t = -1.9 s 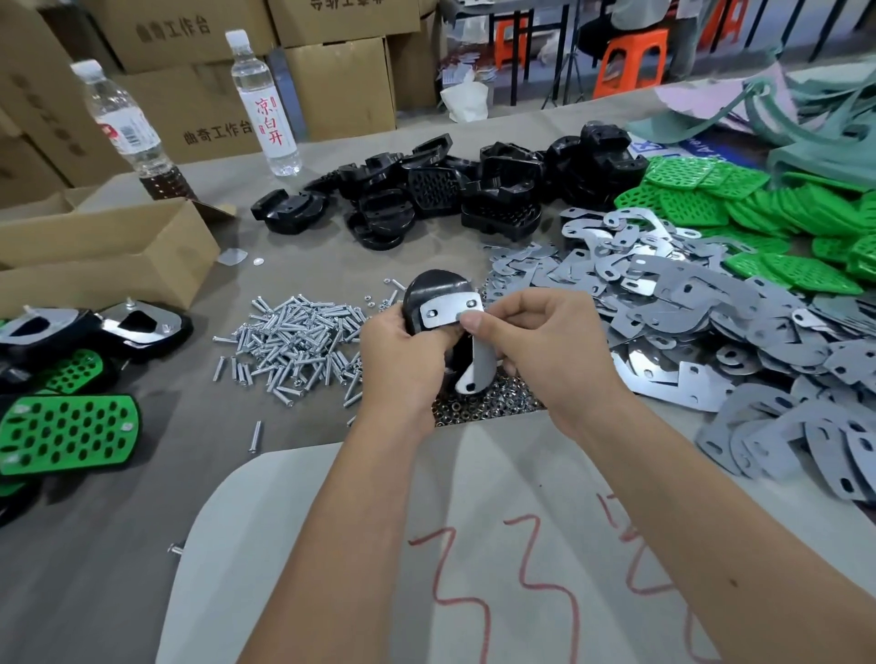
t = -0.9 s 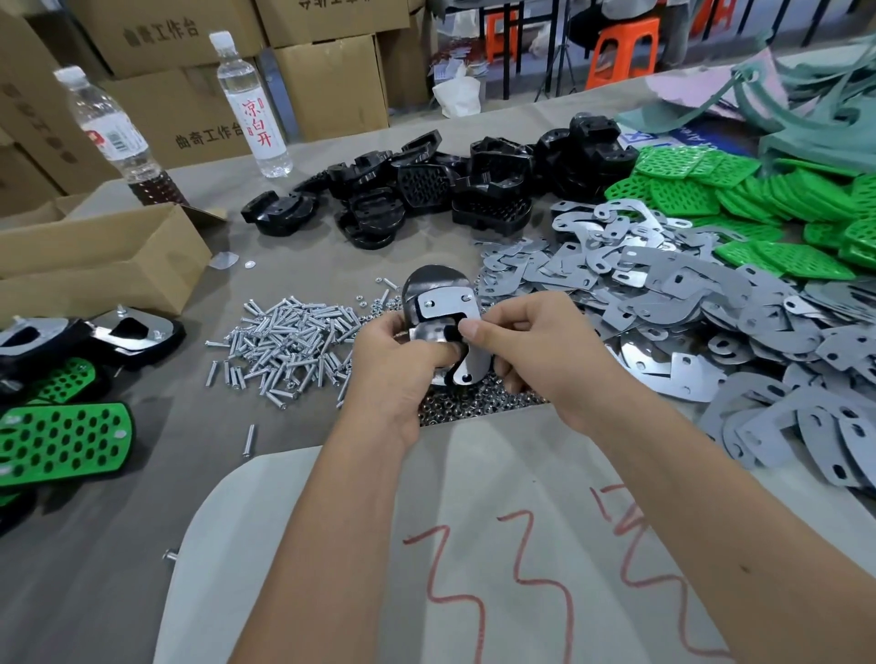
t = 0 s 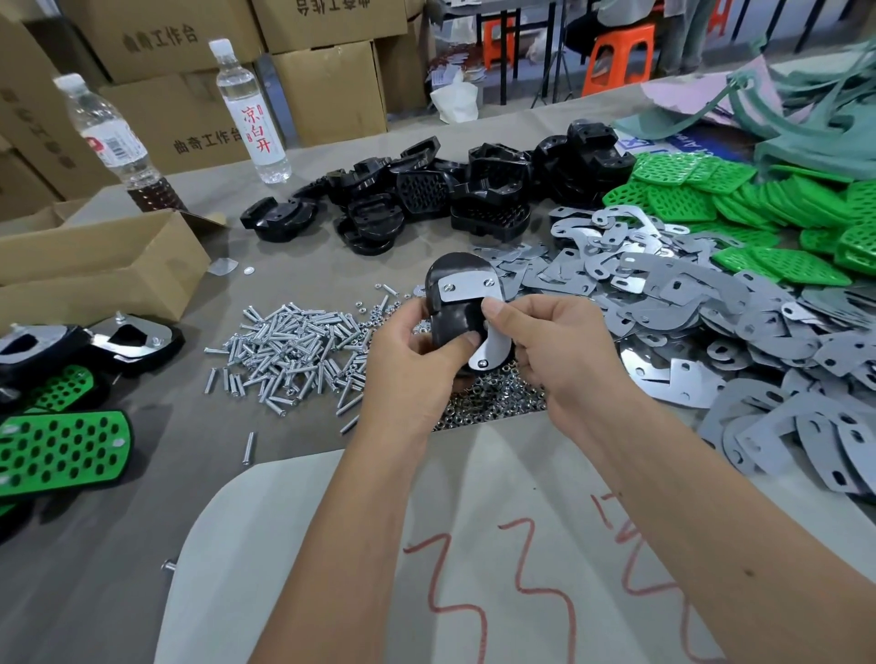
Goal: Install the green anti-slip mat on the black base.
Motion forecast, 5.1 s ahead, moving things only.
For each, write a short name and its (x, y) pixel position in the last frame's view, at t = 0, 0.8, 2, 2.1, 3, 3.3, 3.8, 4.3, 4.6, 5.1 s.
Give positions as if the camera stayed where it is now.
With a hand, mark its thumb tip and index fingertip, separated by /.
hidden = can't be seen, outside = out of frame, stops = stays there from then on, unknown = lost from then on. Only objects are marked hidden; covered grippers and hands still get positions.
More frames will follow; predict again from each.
black plastic base: (464, 312) (463, 302) (483, 322) (482, 322) (604, 280) (593, 286) (501, 317) (489, 319) (484, 320) (492, 323)
curved metal plate with wide end: (489, 311) (488, 294) (503, 327) (503, 327) (621, 279) (606, 283) (519, 321) (509, 324) (503, 327) (512, 332)
curved metal plate: hidden hidden hidden hidden hidden hidden (458, 320) (465, 332) (460, 333) (476, 340)
left hand: (478, 333)/(469, 300) (473, 312)/(466, 295) (458, 318)/(446, 292) (462, 320)/(456, 291) (531, 301)/(496, 280) (522, 276)/(506, 286) (466, 346)/(456, 348) (465, 327)/(458, 350) (462, 327)/(449, 355) (479, 334)/(438, 356)
right hand: (488, 304)/(494, 333) (477, 303)/(469, 328) (484, 305)/(477, 289) (482, 306)/(475, 290) (609, 249)/(604, 257) (589, 257)/(592, 262) (502, 295)/(499, 287) (504, 305)/(481, 291) (499, 306)/(477, 292) (479, 319)/(478, 292)

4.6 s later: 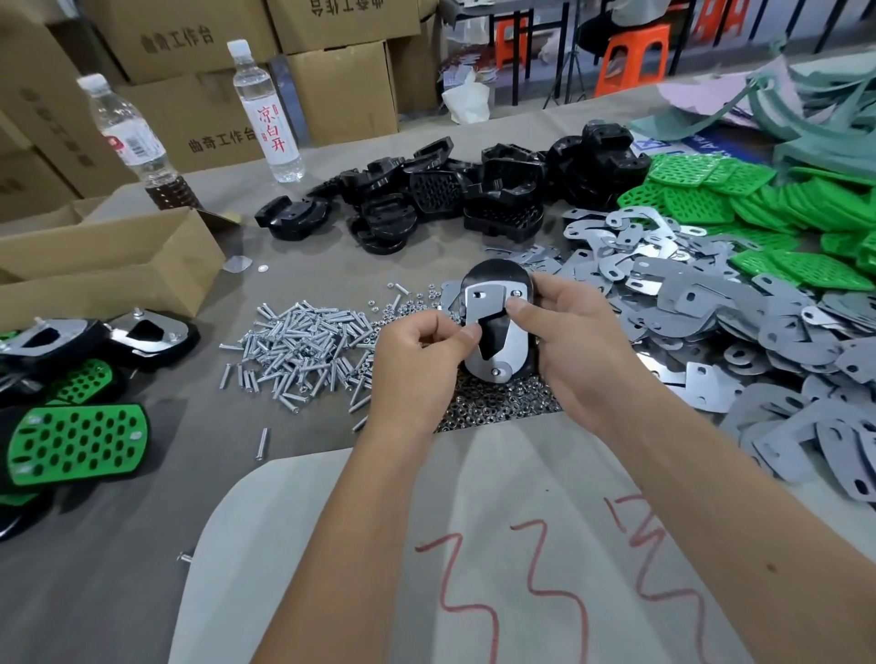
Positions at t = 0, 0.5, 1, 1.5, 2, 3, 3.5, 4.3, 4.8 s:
black plastic base: (497, 320) (506, 323) (506, 332) (503, 328) (450, 314) (457, 328) (452, 331) (458, 339) (461, 337)
curved metal plate with wide end: (516, 327) (525, 333) (528, 342) (525, 338) (475, 317) (481, 334) (477, 338) stops
curved metal plate: (474, 333) (490, 340) (484, 345) (484, 341) (435, 325) (442, 339) (437, 341) stops
left hand: (476, 327)/(462, 354) (492, 334)/(451, 356) (480, 342)/(491, 327) (496, 328)/(483, 315) (442, 311)/(440, 307) (450, 303)/(450, 309) (453, 303)/(448, 314) (465, 312)/(456, 318) (469, 309)/(463, 312)
right hand: (513, 307)/(491, 293) (493, 319)/(491, 292) (490, 325)/(492, 299) (499, 317)/(486, 297) (493, 300)/(493, 279) (492, 301)/(489, 292) (480, 305)/(477, 296) (479, 307)/(475, 298) (525, 323)/(499, 310)

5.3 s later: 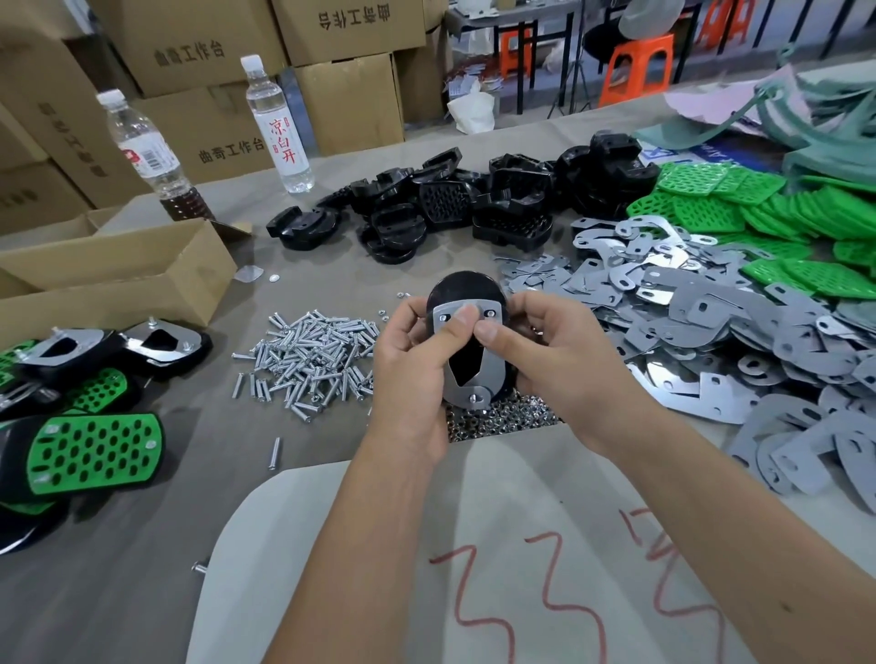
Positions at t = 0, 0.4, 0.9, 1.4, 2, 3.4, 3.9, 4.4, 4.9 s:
black plastic base: (471, 340) (478, 335) (487, 328) (508, 299) (500, 300) (458, 327) (475, 343) stops
curved metal plate with wide end: (493, 352) (501, 351) (510, 344) (528, 307) (524, 305) (477, 327) (498, 347) stops
curved metal plate: (448, 355) (455, 353) (463, 348) (482, 304) (475, 305) (437, 339) (453, 353) stops
small steel nut: hidden hidden hidden hidden hidden hidden (516, 297) (489, 317) (486, 312)
left hand: (474, 315)/(463, 312) (484, 315)/(472, 312) (491, 313)/(478, 314) (486, 345)/(488, 334) (483, 342)/(483, 333) (449, 324)/(450, 318) (466, 328)/(463, 334) (470, 324)/(465, 330) (464, 322)/(458, 328)
right hand: (475, 322)/(476, 324) (483, 322)/(491, 318) (491, 329)/(512, 320) (530, 287)/(522, 292) (507, 315)/(496, 320) (519, 322)/(523, 321) (514, 308)/(519, 296) (493, 322)/(493, 316) (493, 315)/(491, 307)

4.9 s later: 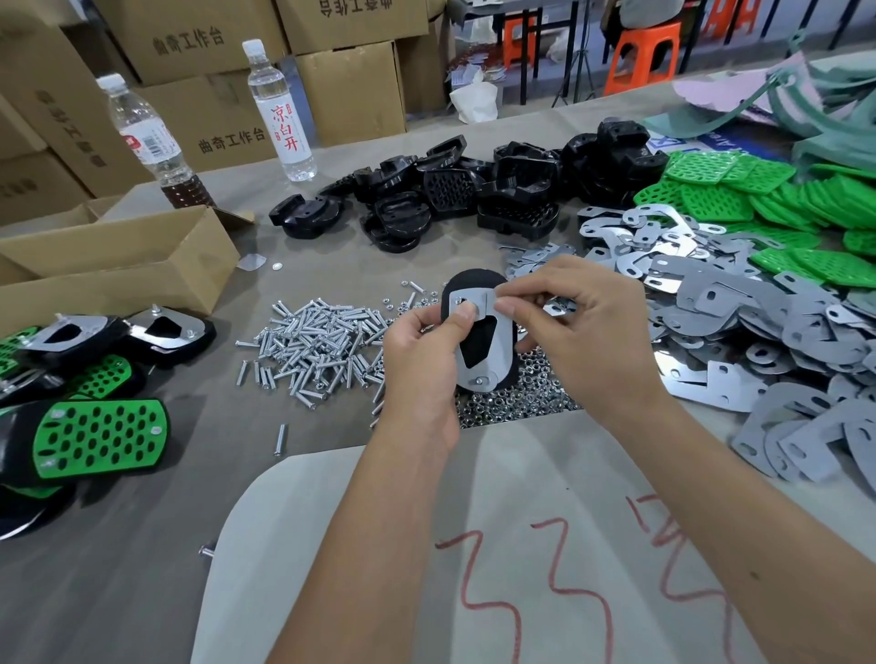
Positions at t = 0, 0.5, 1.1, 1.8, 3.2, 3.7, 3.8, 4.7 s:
black plastic base: (479, 331) (482, 331) (474, 327) (462, 325) (470, 340) (469, 342) (472, 342) (484, 342)
curved metal plate with wide end: (502, 338) (507, 338) (497, 335) (485, 330) (491, 347) (493, 346) (495, 346) (506, 348)
left hand: (470, 309)/(463, 316) (472, 309)/(464, 313) (463, 307)/(455, 314) (449, 306)/(440, 314) (471, 305)/(452, 316) (464, 314)/(450, 327) (467, 314)/(453, 325) (476, 314)/(463, 327)
right hand: (499, 302)/(498, 294) (500, 302)/(512, 303) (492, 310)/(498, 289) (495, 302)/(487, 295) (502, 319)/(500, 286) (497, 311)/(527, 267) (491, 310)/(527, 265) (494, 301)/(544, 271)

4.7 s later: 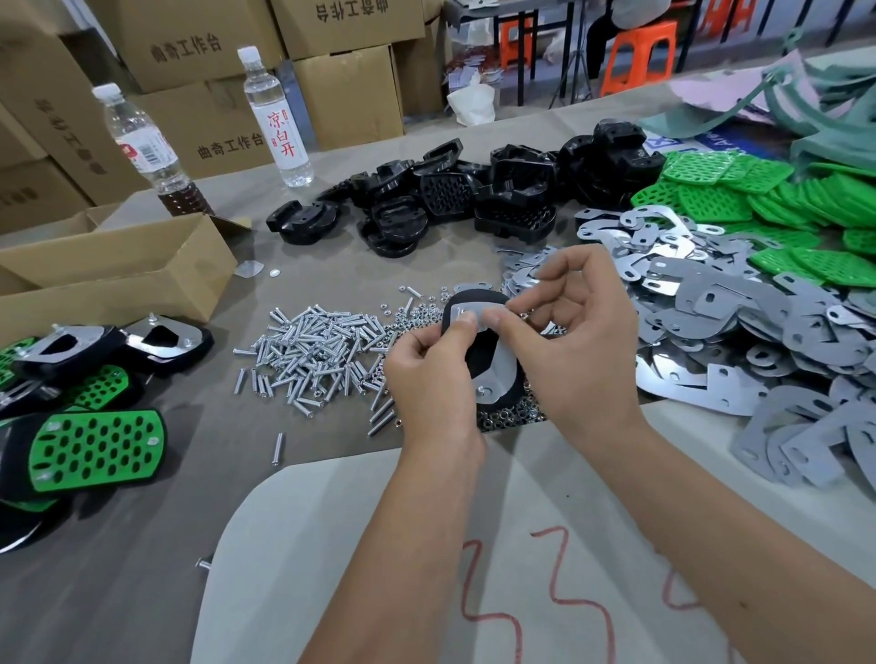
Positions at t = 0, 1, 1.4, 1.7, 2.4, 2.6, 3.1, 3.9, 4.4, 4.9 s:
black plastic base: (482, 348) (477, 346) (477, 349) (473, 350) (476, 350) (460, 346) (453, 354) (453, 357) (463, 353) (424, 333)
curved metal plate with wide end: (504, 353) (501, 352) (502, 354) (496, 351) (501, 356) (481, 349) (473, 357) (474, 360) (487, 357) (450, 337)
curved metal plate: (463, 353) (461, 352) (465, 356) (458, 353) (464, 357) (448, 350) (435, 357) (438, 360) (451, 356) (416, 347)
small steel nut: hidden hidden hidden (490, 317) hidden hidden hidden hidden hidden (443, 303)
left hand: (473, 320)/(460, 333) (468, 319)/(457, 330) (477, 314)/(460, 330) (471, 316)/(457, 329) (477, 316)/(461, 331) (458, 310)/(440, 325) (455, 317)/(433, 332) (464, 322)/(439, 333) (466, 317)/(452, 332) (431, 311)/(414, 316)
right hand: (490, 307)/(540, 276) (492, 315)/(511, 284) (496, 317)/(500, 287) (503, 320)/(501, 276) (493, 313)/(506, 286) (498, 319)/(493, 308) (489, 331)/(480, 328) (479, 325)/(485, 327) (476, 312)/(499, 322) (477, 373)/(496, 367)

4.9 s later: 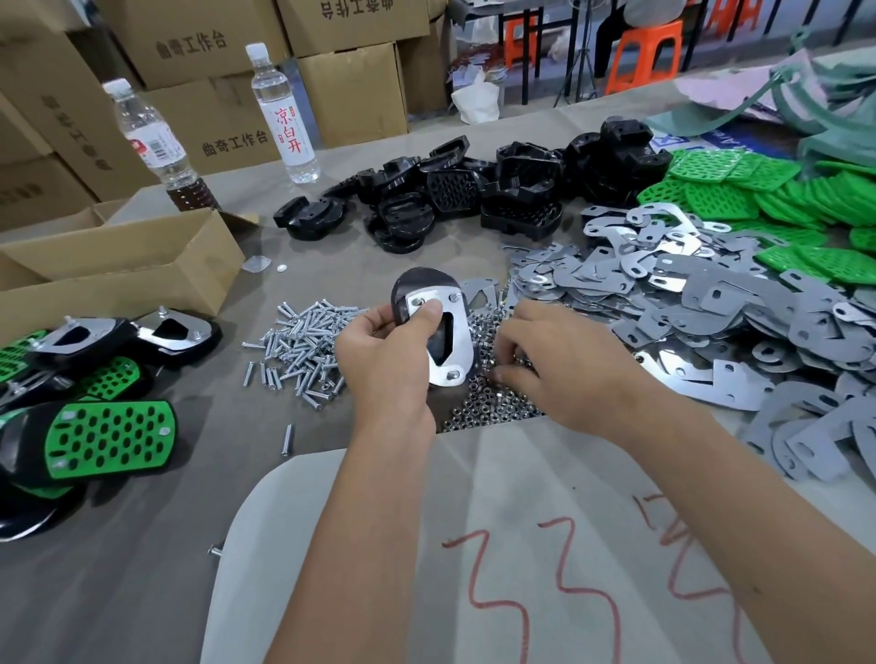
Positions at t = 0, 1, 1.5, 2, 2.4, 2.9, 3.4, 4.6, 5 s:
black plastic base: (433, 327) (430, 321) (430, 319) (413, 318) (438, 329) (493, 360) stops
curved metal plate with wide end: (458, 331) (456, 323) (454, 326) (439, 321) (463, 332) (519, 365) stops
curved metal plate: (424, 341) (422, 332) (428, 331) (408, 329) (427, 337) (466, 371) stops
small steel nut: (452, 297) (451, 293) (455, 297) (432, 291) (462, 303) hidden hidden hidden hidden
left hand: (440, 305)/(423, 310) (432, 311)/(416, 295) (429, 305)/(418, 289) (409, 303)/(394, 292) (434, 310)/(425, 298) (495, 337)/(478, 312) (492, 345)/(487, 321) (480, 341)/(477, 323) (481, 340)/(479, 323)
right hand: (485, 367)/(503, 361) (485, 375)/(503, 377) (474, 409)/(479, 374) (458, 414)/(469, 402) (500, 319)/(493, 301) (493, 324)/(492, 303) (493, 328)/(497, 317) (496, 328)/(489, 312) (504, 327)/(488, 321)

